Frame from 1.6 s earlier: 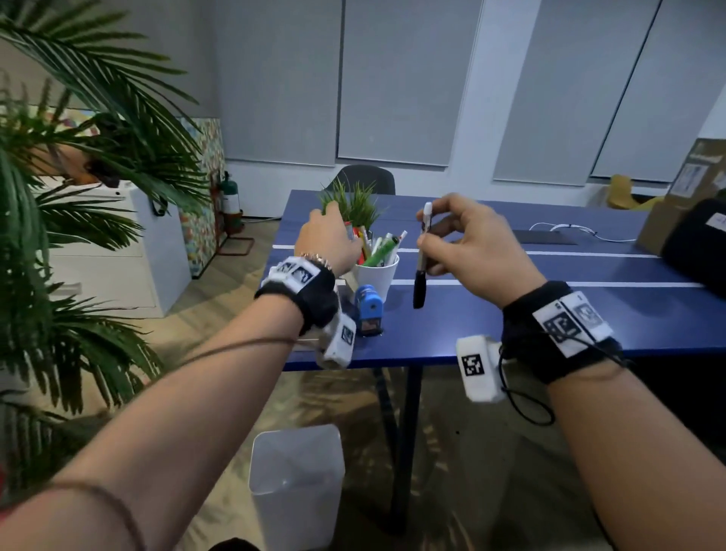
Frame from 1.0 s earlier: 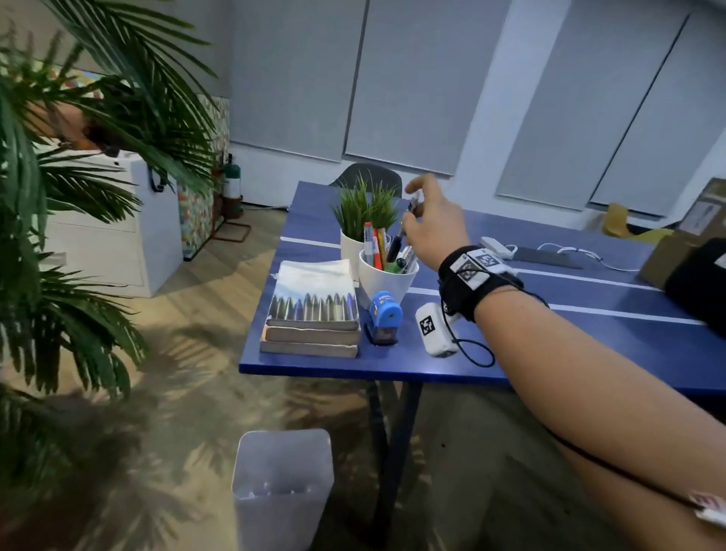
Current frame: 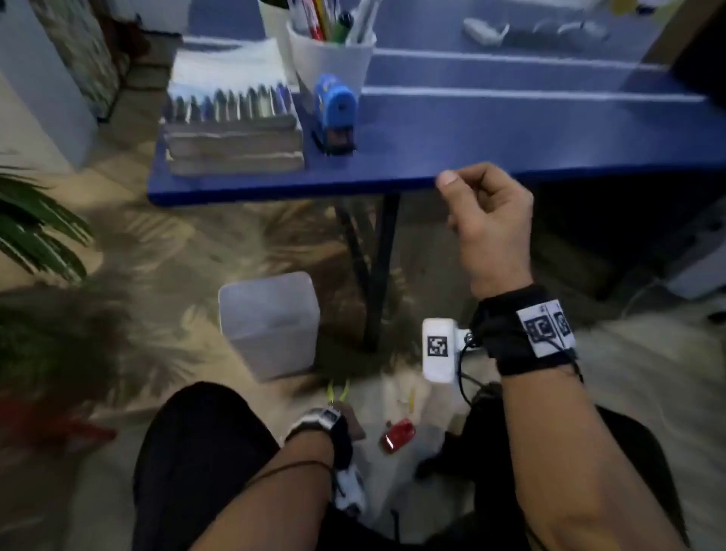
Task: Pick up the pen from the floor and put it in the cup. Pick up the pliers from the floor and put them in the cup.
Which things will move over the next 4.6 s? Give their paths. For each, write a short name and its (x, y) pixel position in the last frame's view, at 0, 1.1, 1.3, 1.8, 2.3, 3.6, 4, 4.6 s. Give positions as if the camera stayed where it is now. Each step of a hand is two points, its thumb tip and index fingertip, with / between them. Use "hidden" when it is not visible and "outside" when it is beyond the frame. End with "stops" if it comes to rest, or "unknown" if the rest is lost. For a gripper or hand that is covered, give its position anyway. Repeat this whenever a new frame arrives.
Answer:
green-handled pliers: (338, 394) (338, 394) (338, 392) (349, 397) (384, 328) outside outside outside
short yellow pencil: (411, 399) (411, 399) (410, 398) (416, 384) hidden (481, 172) (457, 126) hidden

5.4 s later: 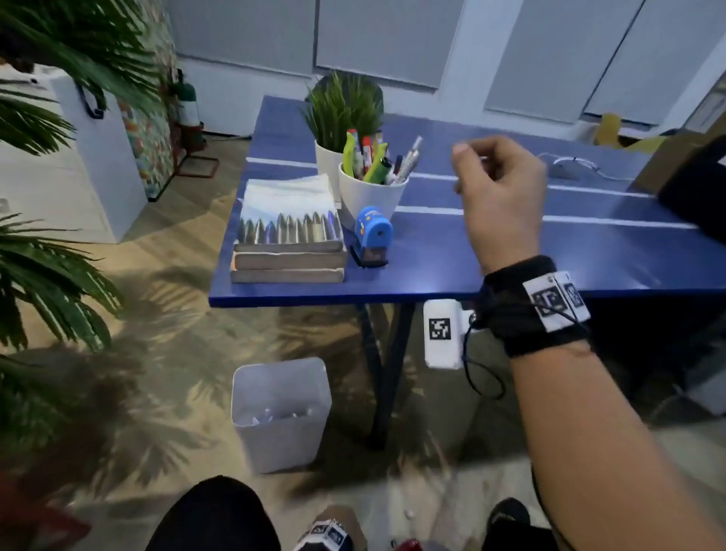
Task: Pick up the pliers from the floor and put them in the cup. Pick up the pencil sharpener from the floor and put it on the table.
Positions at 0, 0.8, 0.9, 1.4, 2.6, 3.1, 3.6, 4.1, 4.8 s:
red tape dispenser: (408, 545) (408, 545) outside outside (420, 366) (420, 249) (417, 251) (418, 264) (414, 249)

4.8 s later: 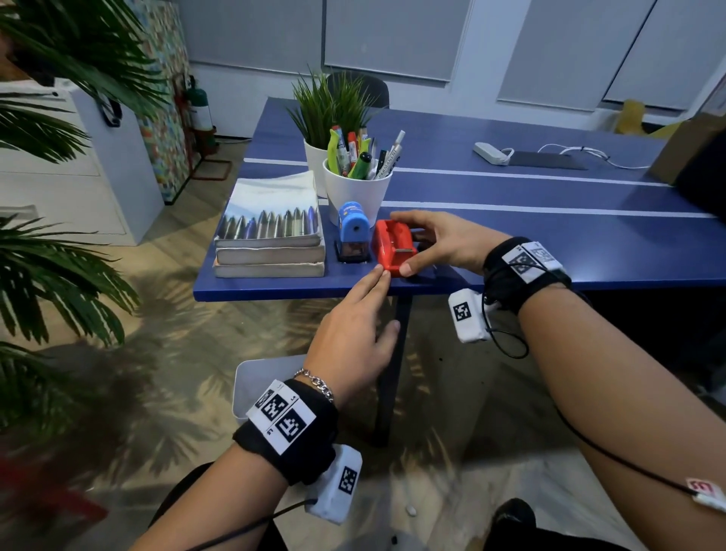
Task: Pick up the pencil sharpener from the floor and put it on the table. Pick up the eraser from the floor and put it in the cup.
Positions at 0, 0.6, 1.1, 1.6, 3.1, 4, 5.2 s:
small white eraser: (411, 510) (411, 510) (411, 510) (411, 510) (421, 399) (413, 190) hidden
left hand: (400, 320)/(387, 265) (403, 346)/(405, 324) (397, 448)/(393, 446) (400, 530)/(391, 517) (389, 429)/(395, 424) (330, 139)/(339, 139) unknown
right hand: (403, 275)/(392, 222) (448, 290)/(456, 258) (445, 473)/(446, 470) (422, 506)/(424, 500) (419, 416)/(411, 395) (417, 200)/(408, 179) unknown

